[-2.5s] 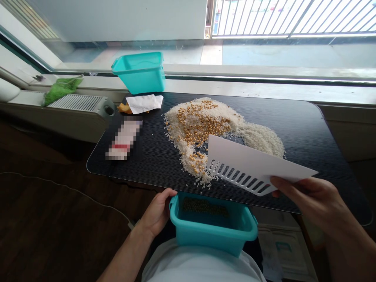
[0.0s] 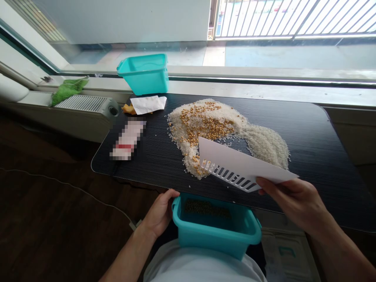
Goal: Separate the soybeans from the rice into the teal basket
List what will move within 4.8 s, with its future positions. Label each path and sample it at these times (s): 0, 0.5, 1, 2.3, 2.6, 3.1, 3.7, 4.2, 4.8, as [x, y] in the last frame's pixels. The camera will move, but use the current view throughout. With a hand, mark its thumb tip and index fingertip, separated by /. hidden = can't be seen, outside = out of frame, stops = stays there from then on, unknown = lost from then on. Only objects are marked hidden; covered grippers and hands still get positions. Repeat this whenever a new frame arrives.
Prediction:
white slotted plastic scraper: [239, 164] [253, 174] [251, 178] [245, 179] [241, 180] [237, 185] [220, 177] [250, 173] [232, 165]
left hand: [180, 192]/[182, 192] [180, 193]/[181, 193] [180, 193]/[181, 194] [180, 192]/[179, 196] [180, 192]/[179, 195] [180, 192]/[178, 198] [181, 193]/[177, 198] [180, 192]/[181, 192] [181, 193]/[180, 195]
right hand: [255, 179]/[255, 183] [269, 193]/[267, 192] [269, 195]/[266, 192] [265, 194]/[268, 200] [260, 193]/[258, 194] [258, 197]/[256, 197] [240, 190]/[239, 194] [269, 190]/[267, 191] [250, 181]/[250, 185]

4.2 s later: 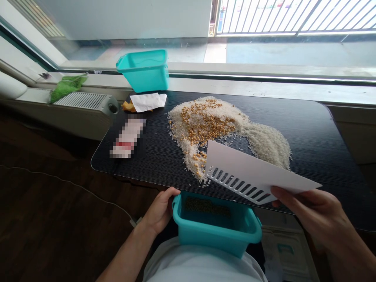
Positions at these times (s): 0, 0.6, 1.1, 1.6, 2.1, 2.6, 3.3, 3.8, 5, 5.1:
white slotted plastic scraper: [251, 172] [233, 164] [238, 175] [233, 177] [235, 185] [226, 170] [221, 175] [227, 169] [212, 177] [217, 177]
left hand: [180, 191]/[181, 191] [181, 191]/[180, 193] [181, 190]/[179, 193] [182, 190]/[178, 194] [181, 191]/[177, 197] [181, 191]/[178, 194] [181, 191]/[176, 197] [181, 190]/[179, 194] stops
right hand: [270, 189]/[267, 190] [252, 180]/[251, 184] [258, 188]/[257, 193] [255, 189]/[253, 194] [254, 194]/[251, 193] [245, 183]/[246, 189] [238, 184]/[236, 187] [245, 182]/[243, 182] [231, 180]/[231, 187] [237, 183]/[234, 187]

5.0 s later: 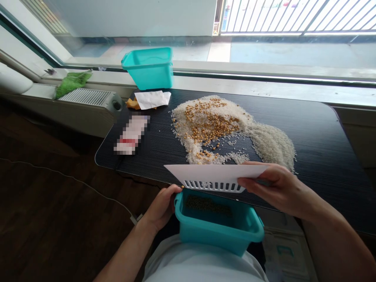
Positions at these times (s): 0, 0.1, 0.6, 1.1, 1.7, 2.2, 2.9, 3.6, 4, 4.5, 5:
white slotted plastic scraper: [216, 175] [221, 176] [236, 176] [269, 166] [253, 164] [245, 165] [256, 173] [251, 169] [251, 176] [245, 183] [235, 183]
right hand: [235, 179]/[235, 187] [241, 182]/[238, 186] [250, 192]/[248, 196] [285, 187]/[284, 188] [270, 182]/[268, 187] [259, 177]/[256, 179] [274, 191]/[269, 188] [268, 187]/[263, 185] [272, 195]/[265, 189] [265, 196]/[264, 199] [256, 195]/[257, 198]

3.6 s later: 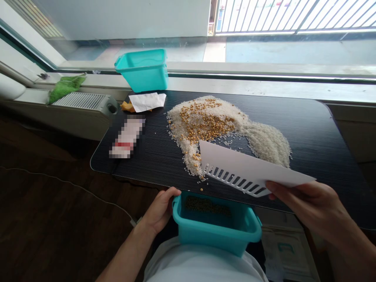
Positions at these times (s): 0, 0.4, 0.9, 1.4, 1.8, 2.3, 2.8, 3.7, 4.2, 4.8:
white slotted plastic scraper: [247, 169] [246, 176] [241, 183] [231, 183] [225, 182] [228, 179] [230, 175] [207, 166] [228, 179] [269, 167]
right hand: [263, 187]/[259, 184] [267, 195]/[261, 189] [260, 196]/[260, 199] [252, 195]/[253, 198] [243, 195]/[241, 196] [250, 193]/[243, 190] [248, 190]/[243, 188] [227, 177]/[227, 183] [244, 189]/[241, 193] [284, 187]/[282, 189]

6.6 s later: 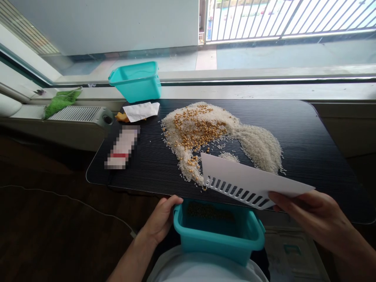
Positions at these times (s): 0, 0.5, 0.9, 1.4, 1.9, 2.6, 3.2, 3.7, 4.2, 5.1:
white slotted plastic scraper: [248, 181] [242, 186] [245, 176] [229, 174] [224, 175] [232, 189] [265, 167] [250, 169] [247, 173] [245, 180]
right hand: [269, 195]/[265, 195] [264, 203]/[260, 198] [263, 192]/[260, 189] [247, 185]/[248, 189] [242, 186]/[241, 189] [250, 194]/[250, 194] [277, 186]/[281, 189] [268, 183]/[267, 187] [267, 185]/[266, 189] [270, 195]/[269, 196]

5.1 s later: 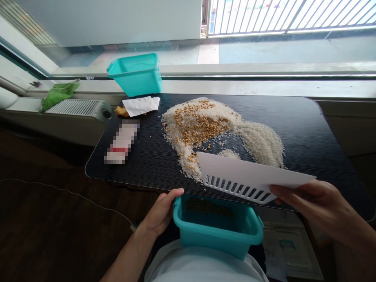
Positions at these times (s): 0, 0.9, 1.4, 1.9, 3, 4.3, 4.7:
white slotted plastic scraper: [247, 177] [268, 157] [246, 154] [227, 147] [268, 179] [251, 174] [242, 173]
left hand: [185, 187]/[184, 197] [186, 187]/[188, 192] [186, 187]/[188, 191] [186, 188]/[185, 188] [186, 187]/[187, 196] stops
right hand: [272, 193]/[271, 193] [279, 176]/[283, 181] [263, 166]/[263, 168] [244, 157]/[250, 163] [291, 197]/[286, 195] [273, 188]/[271, 190] [266, 186]/[267, 188]

